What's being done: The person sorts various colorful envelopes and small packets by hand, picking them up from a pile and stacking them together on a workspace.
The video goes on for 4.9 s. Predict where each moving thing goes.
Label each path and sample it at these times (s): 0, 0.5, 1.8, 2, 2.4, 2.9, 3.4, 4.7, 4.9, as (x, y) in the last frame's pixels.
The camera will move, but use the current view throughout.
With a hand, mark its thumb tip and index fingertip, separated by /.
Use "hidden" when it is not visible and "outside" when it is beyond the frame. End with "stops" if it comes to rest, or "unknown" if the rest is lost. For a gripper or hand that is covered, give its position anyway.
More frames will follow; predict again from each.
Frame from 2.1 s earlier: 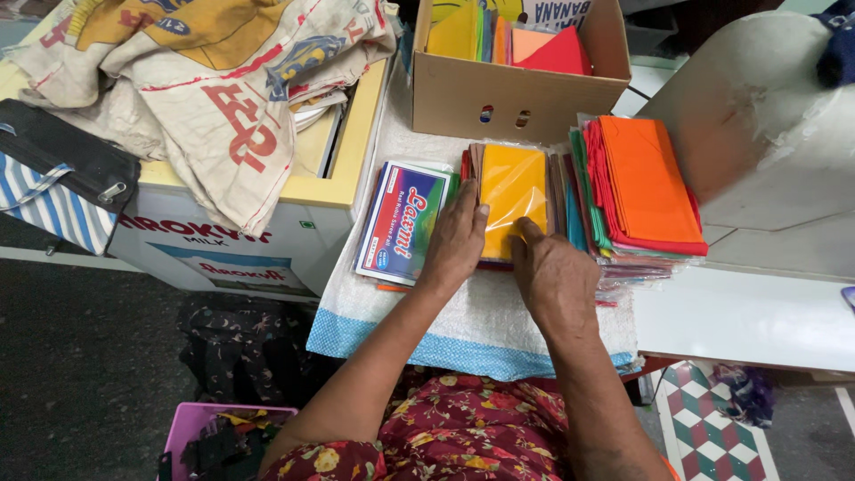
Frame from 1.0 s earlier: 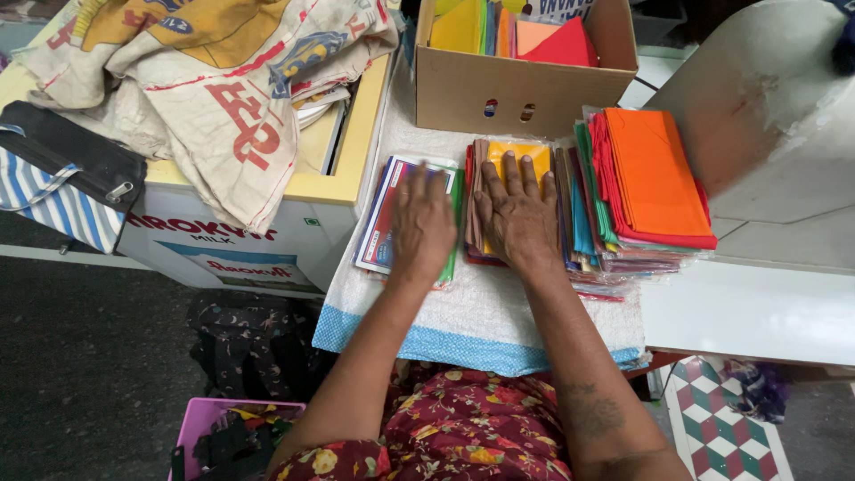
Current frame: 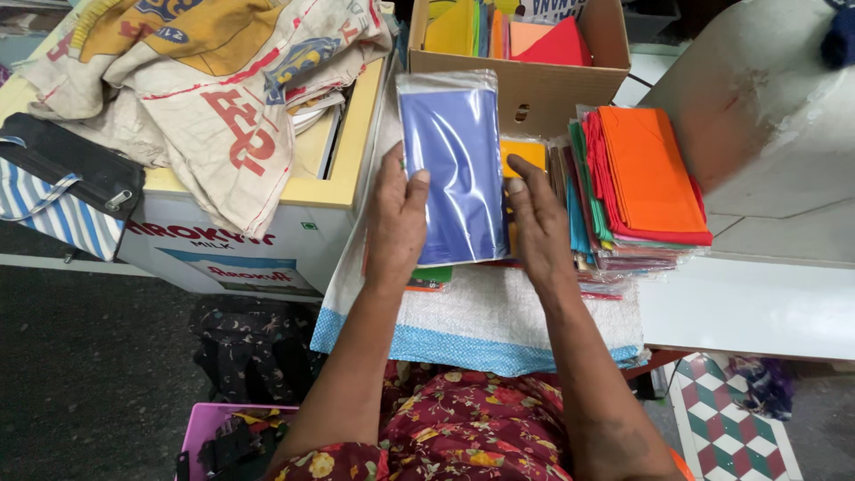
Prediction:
blue fabric packet with printed label: (453, 171) (510, 193) (509, 198) (509, 198) (509, 198) (509, 198) hidden hidden hidden
green fabric packet: (433, 274) (433, 274) (428, 212) (423, 178) (493, 151) (508, 184) (503, 191) (476, 192) (476, 192)
orange fabric packet with maroon label: hidden (412, 233) (412, 233) (412, 233) (412, 233) (412, 233) (412, 233) (436, 172) (447, 165)
left hand: (426, 171)/(407, 136) (491, 186)/(469, 168) (409, 192)/(397, 178) (402, 172)/(395, 168) (459, 160)/(446, 133) (487, 201)/(471, 163) (476, 203)/(465, 177) (435, 183)/(416, 158) (439, 177)/(411, 141)
right hand: (514, 184)/(513, 160) (540, 205)/(548, 171) (490, 198)/(500, 173) (500, 190)/(508, 167) (530, 191)/(548, 138) (537, 212)/(542, 184) (485, 173)/(503, 136) (492, 183)/(492, 165) (460, 226)/(462, 192)

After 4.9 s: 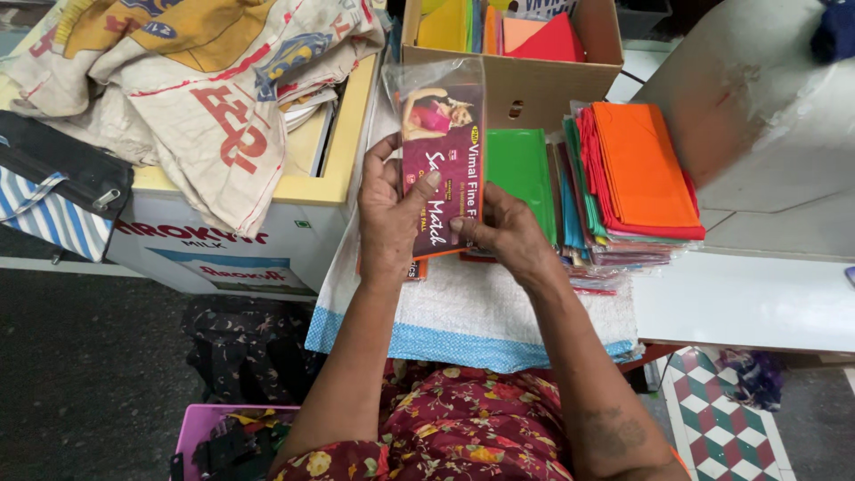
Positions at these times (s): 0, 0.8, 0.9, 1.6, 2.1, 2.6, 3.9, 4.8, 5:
orange fabric packet with maroon label: (441, 160) (511, 183) (512, 183) (508, 181) (508, 181) (508, 181) hidden hidden hidden
light orange fabric packet with maroon label: (412, 269) (412, 269) (412, 269) (391, 220) (403, 190) (421, 208) (505, 177) hidden hidden
bright orange fabric packet: hidden hidden hidden hidden (400, 193) (408, 199) (416, 170) (514, 177) (512, 177)
left hand: (434, 173)/(404, 136) (446, 264)/(424, 226) (442, 268)/(423, 227) (418, 247)/(418, 238) (397, 215)/(381, 205) (399, 213)/(390, 214) (370, 185)/(370, 194) (479, 184)/(468, 183) (471, 161)/(455, 145)
right hand: (455, 222)/(456, 188) (494, 218)/(501, 207) (484, 224)/(495, 206) (517, 206)/(501, 180) (458, 218)/(450, 196) (417, 235)/(427, 197) (490, 223)/(486, 213) (545, 206)/(551, 172) (523, 196)/(531, 157)

